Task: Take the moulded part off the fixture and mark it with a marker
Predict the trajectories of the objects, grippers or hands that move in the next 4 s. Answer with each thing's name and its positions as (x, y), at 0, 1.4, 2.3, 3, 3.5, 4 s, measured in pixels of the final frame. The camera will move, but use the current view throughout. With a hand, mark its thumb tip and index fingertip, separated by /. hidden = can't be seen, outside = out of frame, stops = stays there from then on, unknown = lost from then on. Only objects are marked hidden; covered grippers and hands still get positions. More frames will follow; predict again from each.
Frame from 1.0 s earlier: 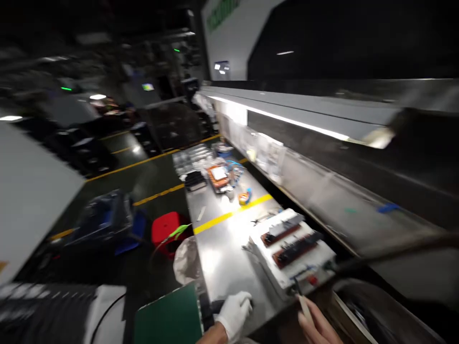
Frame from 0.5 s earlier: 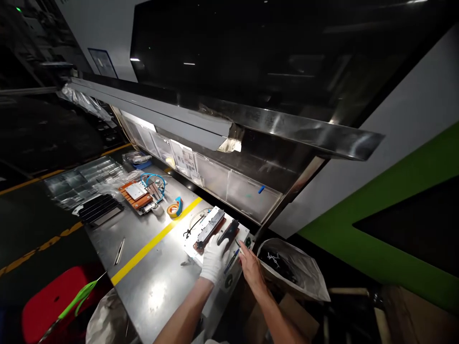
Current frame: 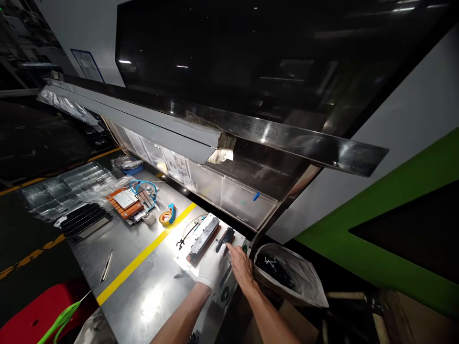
thin white scraper tool: hidden hidden hidden hidden (253, 293) outside
right hand: (232, 252)/(226, 244) (235, 245)/(229, 237) (223, 268)/(216, 260) (224, 264)/(217, 257) (254, 293)/(251, 283) outside

